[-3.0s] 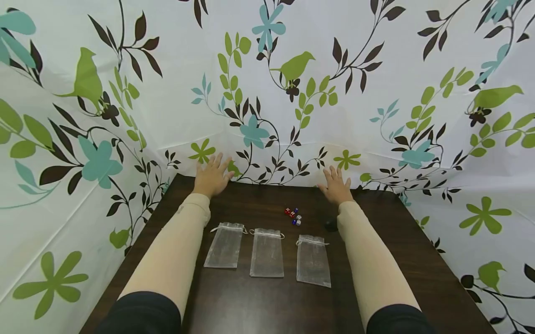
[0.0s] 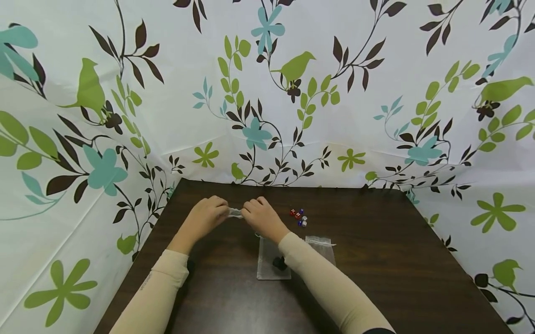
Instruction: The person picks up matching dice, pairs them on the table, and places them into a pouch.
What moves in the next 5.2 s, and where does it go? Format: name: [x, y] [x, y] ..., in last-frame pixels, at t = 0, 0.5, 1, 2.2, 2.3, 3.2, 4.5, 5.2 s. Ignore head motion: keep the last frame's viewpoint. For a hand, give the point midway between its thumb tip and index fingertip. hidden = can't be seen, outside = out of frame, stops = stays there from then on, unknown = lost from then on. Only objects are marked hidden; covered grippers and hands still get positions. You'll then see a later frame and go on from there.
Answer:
sheer white drawstring pouch: [235, 213] [234, 224] stops
red die with white pips: [293, 212] [293, 212] [293, 212] hidden hidden hidden [274, 218] [274, 217]
left hand: [224, 217] [222, 232] [222, 238] stops
right hand: [241, 216] [241, 232] [240, 236] [275, 212] [281, 212] [289, 213] [269, 219] [271, 217]

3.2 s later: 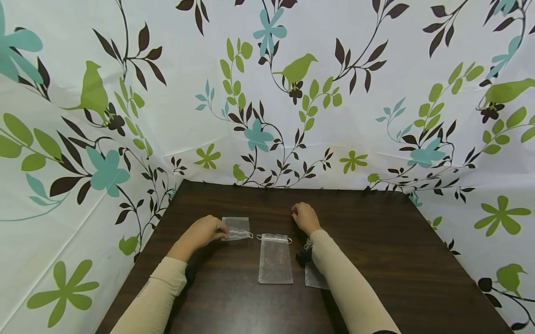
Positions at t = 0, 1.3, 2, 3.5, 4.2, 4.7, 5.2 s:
right hand: [290, 215] [271, 221] [272, 219] [296, 219] [281, 218] [277, 223] [275, 223]

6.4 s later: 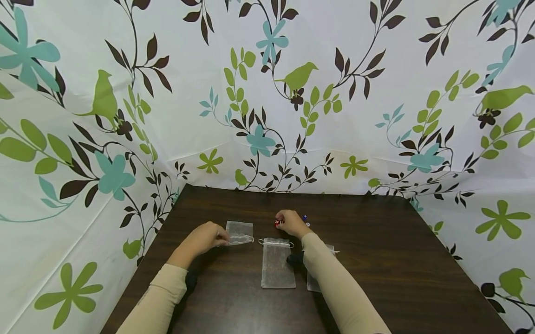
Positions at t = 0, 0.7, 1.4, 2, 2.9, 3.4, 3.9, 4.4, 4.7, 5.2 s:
red die with white pips: [278, 224] [276, 220] [262, 212] [245, 216] [242, 242] stops
right hand: [274, 225] [271, 224] [257, 214] [239, 219] [233, 230] [242, 224] [261, 222] [270, 226] [274, 226] [275, 227]

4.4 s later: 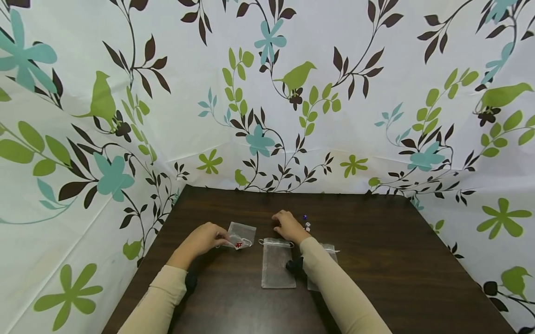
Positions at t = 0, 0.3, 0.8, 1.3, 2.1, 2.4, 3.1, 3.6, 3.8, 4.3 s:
red die with white pips: hidden [279, 223] [280, 223] [277, 223] [256, 219] [249, 221] [238, 230] [277, 212] [280, 209] [286, 203]
right hand: [270, 226] [274, 226] [275, 227] [272, 227] [249, 223] [242, 225] [232, 232] [243, 222] [260, 212] [287, 206]

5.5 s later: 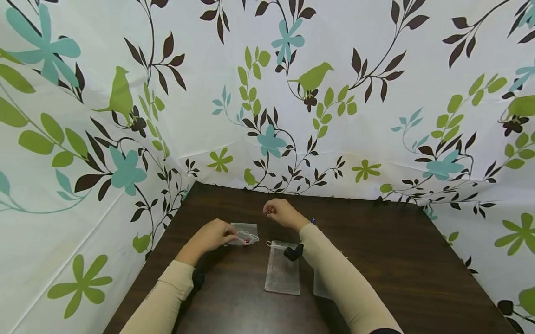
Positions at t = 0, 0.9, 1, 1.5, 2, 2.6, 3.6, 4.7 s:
red die with white pips: [247, 241] [243, 242] [243, 241] [243, 238] [238, 246] [237, 254] [238, 252] [242, 251]
red die with white pips: [269, 211] [248, 242] [248, 240] [248, 237] [243, 246] [243, 254] [243, 252] hidden
left hand: [233, 243] [232, 240] [232, 237] [230, 224] [229, 217] [221, 220] [220, 221] [272, 242]
right hand: [263, 216] [244, 247] [246, 242] [248, 228] [249, 219] [253, 223] [256, 222] [290, 253]

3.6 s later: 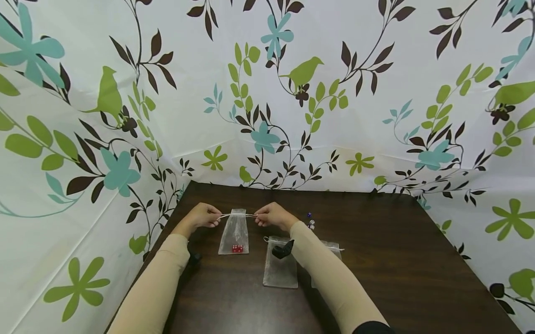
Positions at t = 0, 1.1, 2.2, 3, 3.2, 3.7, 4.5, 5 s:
sheer white drawstring pouch: [280, 264] [281, 263] [279, 213] [280, 224] stops
left hand: [216, 219] [268, 238] [270, 211] [268, 232] [270, 233] [270, 233] [268, 236] [267, 238]
right hand: [252, 219] [287, 248] [282, 215] [283, 235] [283, 235] [284, 235] [286, 227] [311, 219]

